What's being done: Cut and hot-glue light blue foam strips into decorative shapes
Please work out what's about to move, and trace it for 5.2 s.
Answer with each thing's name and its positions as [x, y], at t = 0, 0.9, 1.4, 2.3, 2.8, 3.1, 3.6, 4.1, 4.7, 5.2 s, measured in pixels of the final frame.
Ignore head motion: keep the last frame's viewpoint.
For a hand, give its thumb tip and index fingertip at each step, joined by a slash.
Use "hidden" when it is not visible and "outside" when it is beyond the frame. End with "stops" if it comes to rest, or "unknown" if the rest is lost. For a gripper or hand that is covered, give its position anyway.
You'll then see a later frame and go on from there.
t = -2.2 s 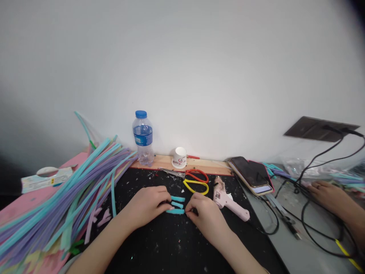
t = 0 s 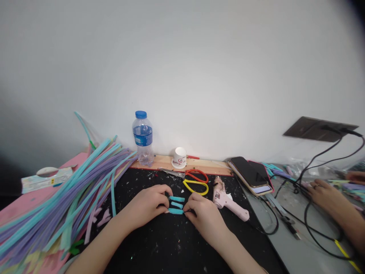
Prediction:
scissors with red and yellow handles: [186, 177] [186, 177] [186, 177] [186, 177] [186, 177] [185, 176] [187, 179] [196, 191] [195, 203] [195, 203]
medium light blue strip: [177, 199] [176, 200] [176, 199] [177, 199] [178, 196] [175, 193] [162, 177] [165, 181] [172, 186] [173, 186]
left hand: [167, 208]/[168, 213] [166, 208]/[168, 214] [167, 197]/[172, 197] [169, 195]/[173, 200] [173, 197]/[179, 194] [172, 192]/[174, 196] [164, 178]/[164, 181] [168, 180]/[167, 188] [173, 188]/[174, 198] [172, 188]/[174, 198]
right hand: [189, 210]/[184, 213] [187, 200]/[183, 200] [185, 211]/[183, 209] [187, 199]/[184, 201] [189, 195]/[186, 199] [190, 191]/[186, 185] [197, 185]/[197, 182] [195, 201]/[200, 197] [195, 216]/[205, 213] [195, 217]/[206, 214]

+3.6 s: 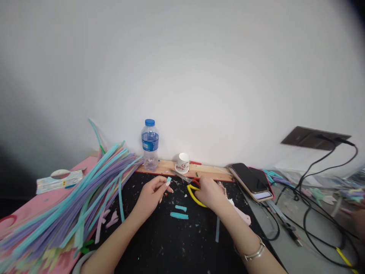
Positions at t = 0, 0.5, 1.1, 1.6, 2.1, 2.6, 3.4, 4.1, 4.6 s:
scissors with red and yellow handles: [190, 183] [201, 195] [200, 207] [200, 207] [204, 203] [215, 199] [218, 199] [202, 207] [201, 207]
medium light blue strip: [168, 181] [172, 184] [178, 190] [179, 190] [179, 192] [183, 198] stops
short light blue strip: [181, 208] [181, 208] [181, 208] [181, 208] [181, 208] [181, 208] [184, 206] [179, 186] [181, 188]
left hand: [171, 182]/[170, 185] [174, 184]/[174, 192] [179, 192]/[180, 202] [178, 191]/[180, 201] [180, 192]/[181, 200] [179, 198]/[186, 195] [181, 202]/[182, 208] [177, 191]/[177, 191] [177, 194]/[178, 195]
right hand: [201, 190]/[200, 187] [199, 205]/[204, 201] [199, 219]/[209, 216] [199, 220]/[210, 217] [209, 210]/[214, 217] [215, 205]/[223, 213] [213, 202]/[221, 210] [199, 223]/[209, 217] [198, 222]/[210, 219]

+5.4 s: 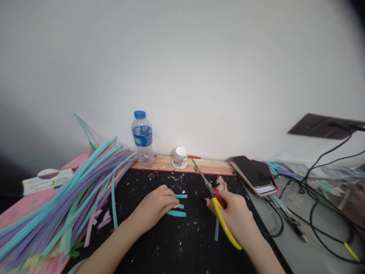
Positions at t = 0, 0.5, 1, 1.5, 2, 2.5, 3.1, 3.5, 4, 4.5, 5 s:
scissors with red and yellow handles: [215, 197] [215, 197] [217, 198] [217, 198] [204, 205] [143, 218] [150, 207] [155, 206] [155, 201] stops
pink hot glue gun: [221, 185] [221, 185] [221, 185] [221, 185] [221, 185] [221, 185] [221, 185] [221, 185] [227, 200] [241, 205] [241, 205]
medium light blue strip: [181, 196] [182, 199] [181, 200] [181, 200] [180, 200] [180, 200] [180, 200] [180, 200] [180, 200] [189, 198] [195, 214]
short light blue strip: [180, 206] [180, 205] [180, 206] [178, 207] [178, 207] [178, 207] [178, 207] [178, 207] [178, 207] [178, 207] [190, 214]
left hand: [178, 205]/[183, 208] [177, 195]/[184, 199] [177, 202]/[179, 207] [177, 201]/[178, 207] [154, 182]/[154, 196] [150, 213]/[143, 231] [151, 193]/[144, 205] [152, 192]/[150, 202] [176, 199]/[180, 198] [185, 199]/[189, 202] [196, 213]/[198, 220]
right hand: [209, 200]/[223, 210] [209, 201]/[224, 210] [210, 200]/[225, 210] [210, 199]/[225, 210] [211, 218]/[212, 222] [143, 259]/[141, 254] [200, 210]/[194, 212] [214, 196]/[207, 197] [231, 190]/[225, 190] [214, 204]/[208, 194] [204, 215]/[202, 221]

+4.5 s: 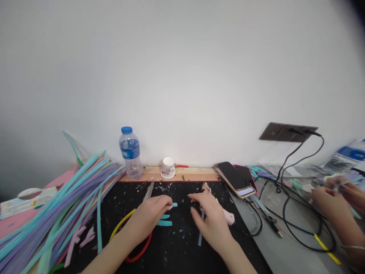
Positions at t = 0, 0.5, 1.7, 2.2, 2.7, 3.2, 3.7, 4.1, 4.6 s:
pink hot glue gun: [216, 203] [216, 203] [212, 197] [206, 209] [203, 212] [206, 209] [204, 209] [205, 211] [208, 212]
medium light blue strip: [173, 205] [178, 219] [177, 207] [186, 223] [181, 220] [185, 220] [187, 221] [182, 220] [186, 218]
short light blue strip: [165, 216] [175, 222] hidden hidden [185, 226] [189, 223] [182, 214] [177, 207] [183, 207]
left hand: [169, 206]/[173, 209] [177, 217]/[179, 224] [170, 209]/[170, 218] [183, 224]/[180, 235] [184, 219]/[183, 226] [183, 223]/[185, 223] [179, 223]/[186, 224] [178, 210]/[179, 218] [182, 214]/[180, 226]
right hand: [195, 208]/[189, 199] [185, 219]/[183, 224] [212, 206]/[209, 201] [192, 220]/[195, 218] [189, 221]/[193, 220] [195, 215]/[196, 216] [194, 217]/[196, 219] [194, 217]/[195, 217] [195, 213]/[196, 210]

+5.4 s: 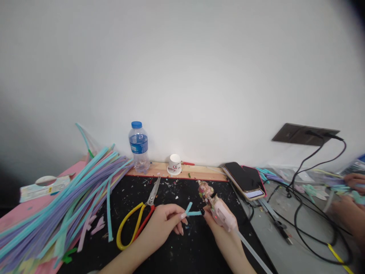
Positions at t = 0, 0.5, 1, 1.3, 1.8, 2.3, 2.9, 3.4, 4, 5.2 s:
pink hot glue gun: [220, 211] [208, 211] [208, 211] [208, 211] [211, 211] stops
medium light blue strip: [194, 213] [183, 195] [185, 196] [185, 196] [183, 194] [185, 195] stops
short light blue strip: [188, 209] [180, 193] [181, 194] [181, 194] [180, 192] [181, 194] stops
left hand: [187, 213]/[188, 222] [172, 201]/[177, 207] [174, 201]/[178, 209] [173, 202]/[178, 210] [171, 201]/[177, 208] [173, 201]/[178, 209] stops
right hand: [206, 209]/[206, 203] [200, 217]/[198, 218] [200, 218]/[200, 224] [199, 216]/[198, 218] [200, 216]/[202, 223] [199, 220]/[199, 221] [200, 217]/[201, 224] [200, 216]/[206, 224] [201, 216]/[205, 225] [202, 215]/[203, 222]

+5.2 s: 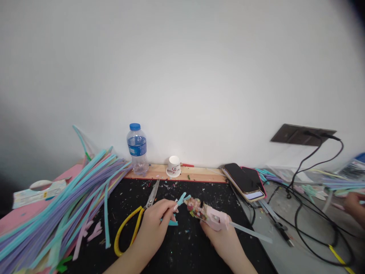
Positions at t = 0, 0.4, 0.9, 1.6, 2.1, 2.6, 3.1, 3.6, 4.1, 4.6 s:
right hand: [202, 218]/[203, 226] [203, 220]/[206, 228] [204, 217]/[207, 225] [206, 217]/[203, 222] [206, 216]/[203, 219] [207, 215]/[204, 219] [207, 216]/[208, 222] [203, 222]/[208, 231] [201, 223]/[204, 233] [205, 217]/[204, 223]

